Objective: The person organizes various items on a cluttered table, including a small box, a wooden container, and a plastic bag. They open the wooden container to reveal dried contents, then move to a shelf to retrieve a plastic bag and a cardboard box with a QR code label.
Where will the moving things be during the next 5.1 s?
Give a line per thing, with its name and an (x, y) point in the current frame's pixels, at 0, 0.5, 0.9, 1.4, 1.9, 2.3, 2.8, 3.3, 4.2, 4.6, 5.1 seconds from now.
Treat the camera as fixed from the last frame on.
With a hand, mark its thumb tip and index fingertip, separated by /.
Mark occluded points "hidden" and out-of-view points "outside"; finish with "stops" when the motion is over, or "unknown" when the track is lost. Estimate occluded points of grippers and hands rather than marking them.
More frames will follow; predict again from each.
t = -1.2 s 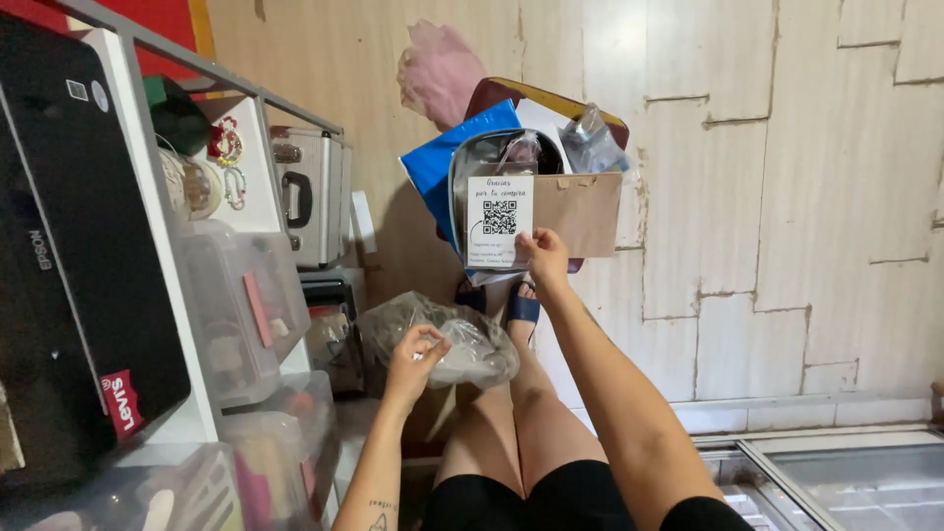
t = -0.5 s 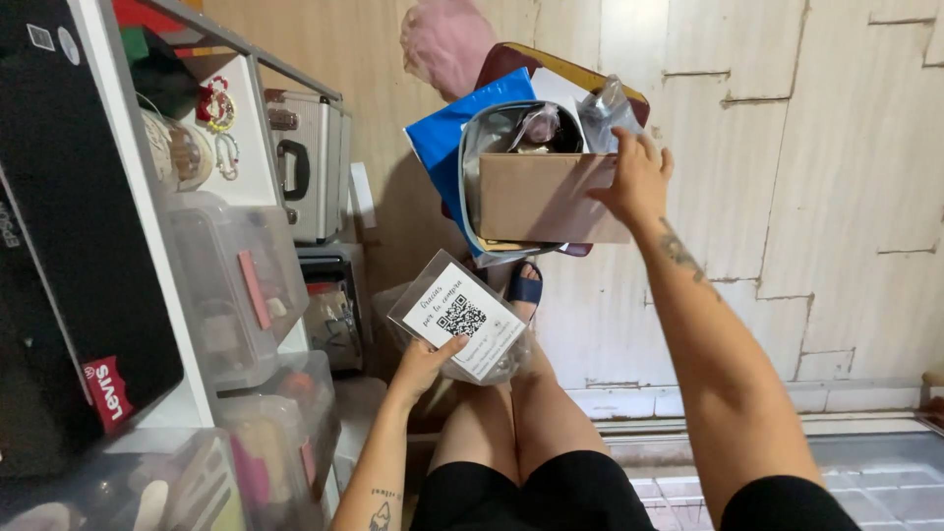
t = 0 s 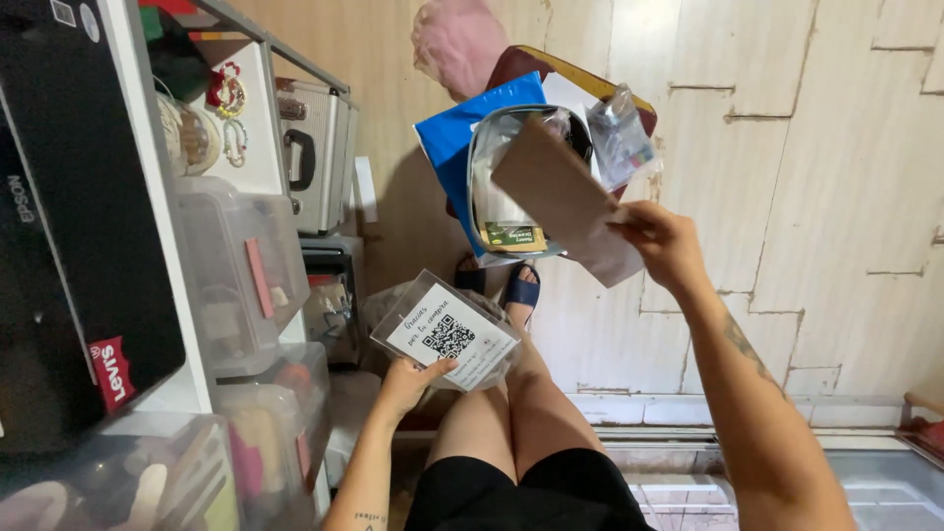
QR code sign in clear acrylic holder: (445, 333) (480, 360) (469, 359) (465, 367) (562, 400) (793, 511) outside outside outside outside outside
flat brown paper bags: (568, 201) (504, 297) (466, 308) (452, 319) (528, 339) (741, 408) outside outside outside outside outside
translucent gray plastic bag: (401, 316) (414, 310) (393, 323) (534, 327) (597, 357) (670, 391) outside outside outside outside outside
left hand: (460, 369)/(444, 341) (481, 386)/(473, 364) (472, 376)/(459, 377) (465, 386)/(459, 366) (540, 424)/(532, 403) (764, 528)/(739, 493) outside outside outside outside outside
right hand: (610, 235)/(615, 212) (546, 314)/(544, 304) (529, 341)/(509, 320) (541, 288)/(524, 293) (609, 406)/(597, 364) (878, 527)/(826, 448) outside outside outside outside outside

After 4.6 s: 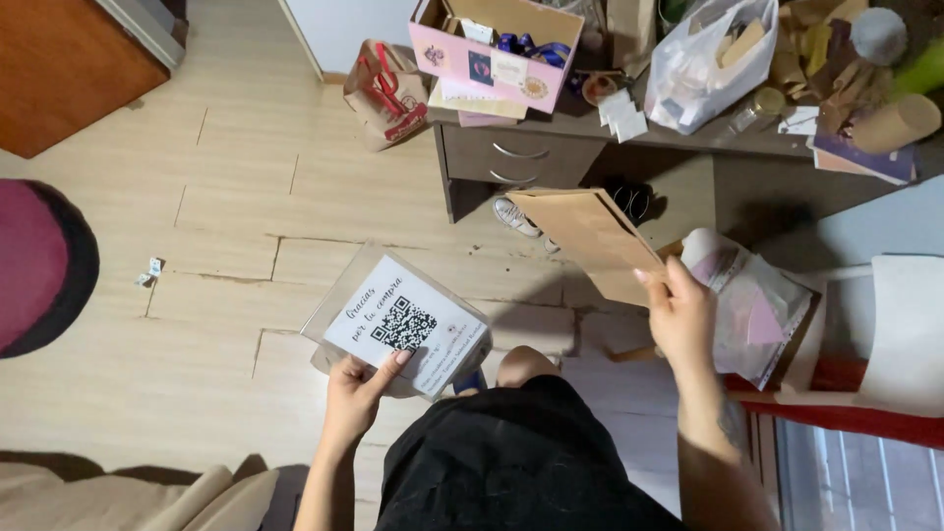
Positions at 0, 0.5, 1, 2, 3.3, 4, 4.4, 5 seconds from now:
QR code sign in clear acrylic holder: (400, 323) (368, 150) (358, 62) (367, 42) (404, 23) outside outside (885, 37)
flat brown paper bags: (593, 240) outside outside outside (504, 5) stops
translucent gray plastic bag: (491, 396) (432, 182) (435, 73) (429, 70) (345, 30) (401, 61) (396, 87) (455, 120)
left hand: (405, 359)/(406, 365) (378, 175)/(379, 172) (367, 81)/(369, 90) (367, 61)/(370, 62) (392, 64)/(393, 62) (392, 72)/(390, 73) (379, 98)/(377, 99) (439, 123)/(435, 125)
right hand: (640, 273)/(668, 297) outside outside outside outside/(426, 1) outside outside (847, 68)/(842, 78)

